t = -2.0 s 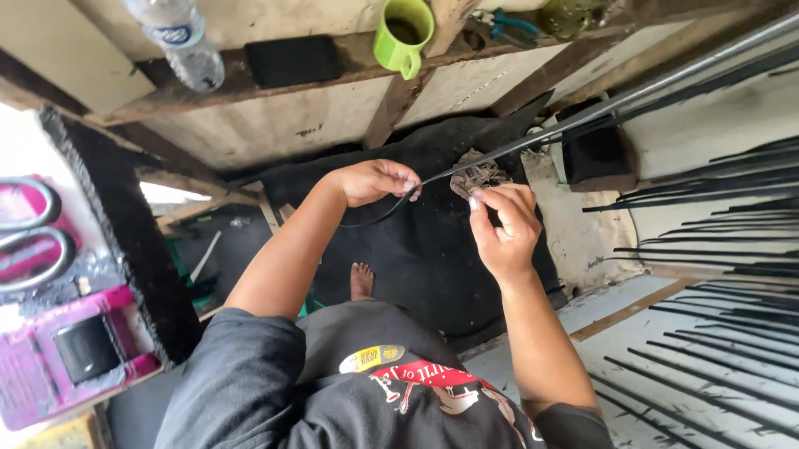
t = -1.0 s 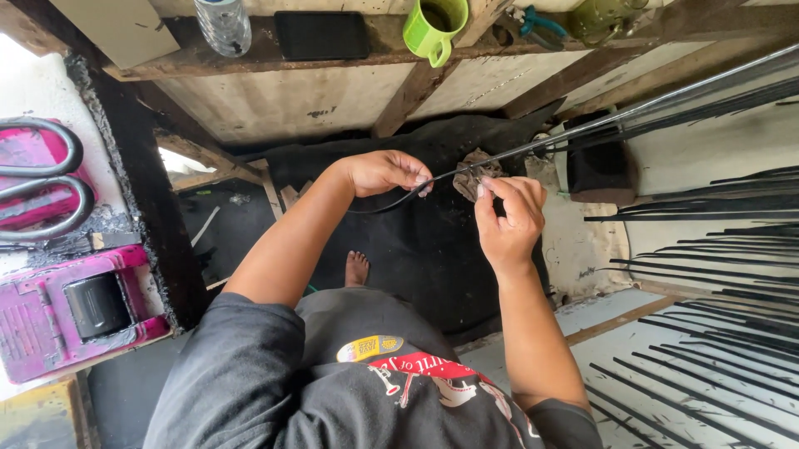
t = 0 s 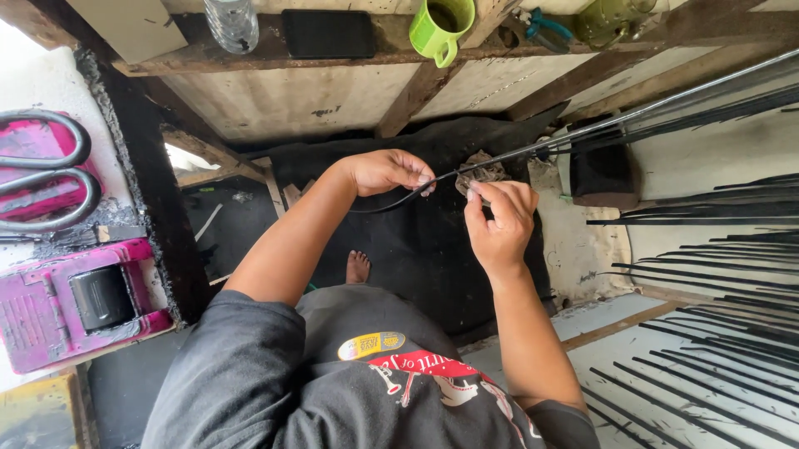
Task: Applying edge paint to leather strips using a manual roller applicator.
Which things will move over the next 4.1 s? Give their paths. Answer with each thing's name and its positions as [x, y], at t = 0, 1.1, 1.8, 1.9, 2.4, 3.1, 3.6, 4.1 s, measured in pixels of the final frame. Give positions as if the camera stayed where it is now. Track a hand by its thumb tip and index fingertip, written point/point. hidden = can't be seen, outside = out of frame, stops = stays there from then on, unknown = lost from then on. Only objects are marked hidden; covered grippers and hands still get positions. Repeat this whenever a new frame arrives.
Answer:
long black leather strip: [556, 141] [554, 140] [514, 154] [514, 156] [510, 150] [549, 152] stops
thin metal applicator stick: [466, 180] [438, 192] [87, 293] [104, 292] [153, 304] [457, 195] [454, 185] [451, 182]
left hand: [431, 183]/[435, 188] [429, 178]/[434, 178] [418, 176]/[424, 174] [416, 175]/[423, 173] [425, 181]/[428, 181] stops
right hand: [473, 190]/[471, 187] [450, 200]/[444, 196] [134, 273]/[120, 282] [153, 279]/[135, 286] [196, 294]/[182, 298] [469, 207]/[469, 201] [469, 194]/[465, 193] [465, 190]/[462, 190]

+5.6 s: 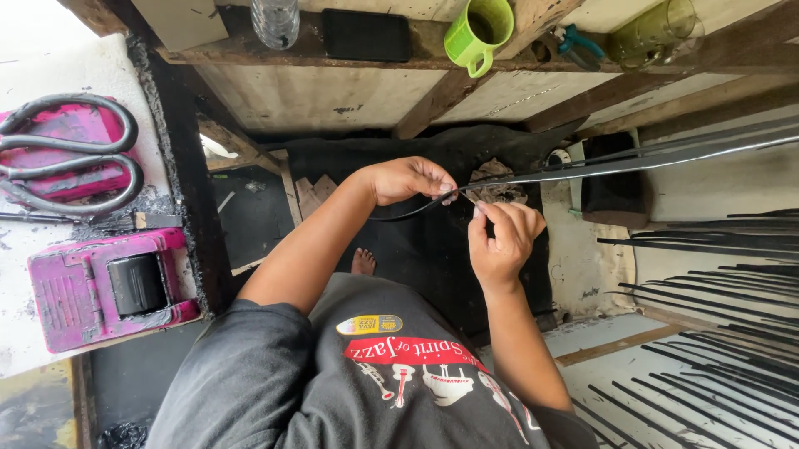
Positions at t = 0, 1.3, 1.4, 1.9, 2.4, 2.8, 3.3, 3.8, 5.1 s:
thin metal applicator stick: [471, 197] [566, 190] [571, 199] [477, 223] [452, 213] [448, 213] [462, 213] [442, 215] [450, 215]
right hand: [483, 208]/[479, 205] [570, 199]/[571, 200] [572, 209]/[575, 209] [485, 232]/[485, 231] [464, 225]/[462, 221] [462, 225]/[458, 220] [470, 223]/[467, 217] [457, 226]/[453, 221] [465, 228]/[460, 223]

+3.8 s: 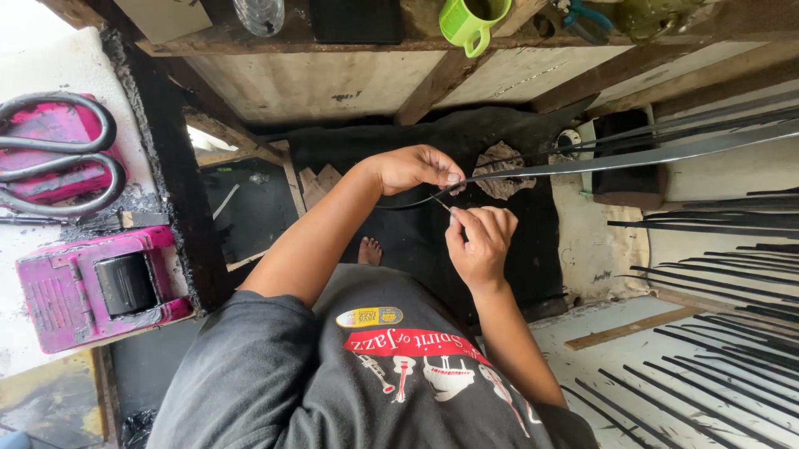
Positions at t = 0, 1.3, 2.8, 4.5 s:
long black leather strip: [587, 165] [587, 163] [681, 94] outside
thin metal applicator stick: [442, 203] [450, 203] [512, 232] [476, 254]
left hand: [460, 182]/[465, 182] [460, 181]/[467, 179] [482, 160]/[482, 162] [466, 153]/[466, 154]
right hand: [458, 214]/[453, 209] [466, 216]/[460, 211] [510, 248]/[514, 244] [475, 261]/[479, 255]

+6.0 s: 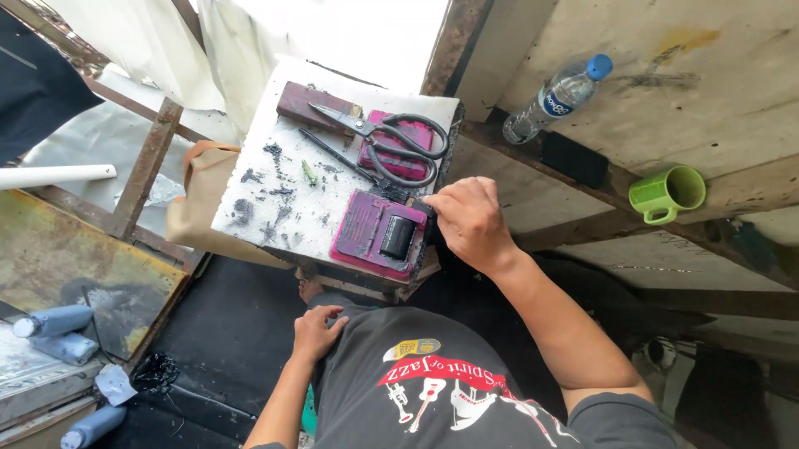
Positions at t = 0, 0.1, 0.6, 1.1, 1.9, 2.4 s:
left hand: [346, 321]/[342, 311] [346, 322]/[344, 315] [346, 325]/[349, 323] [343, 342]/[345, 346] [273, 247]/[272, 237] [287, 230]/[291, 226]
right hand: [436, 202]/[428, 203] [439, 199]/[433, 200] [471, 209]/[469, 195] [398, 301]/[452, 222] [402, 288]/[454, 270] [404, 299]/[410, 281]

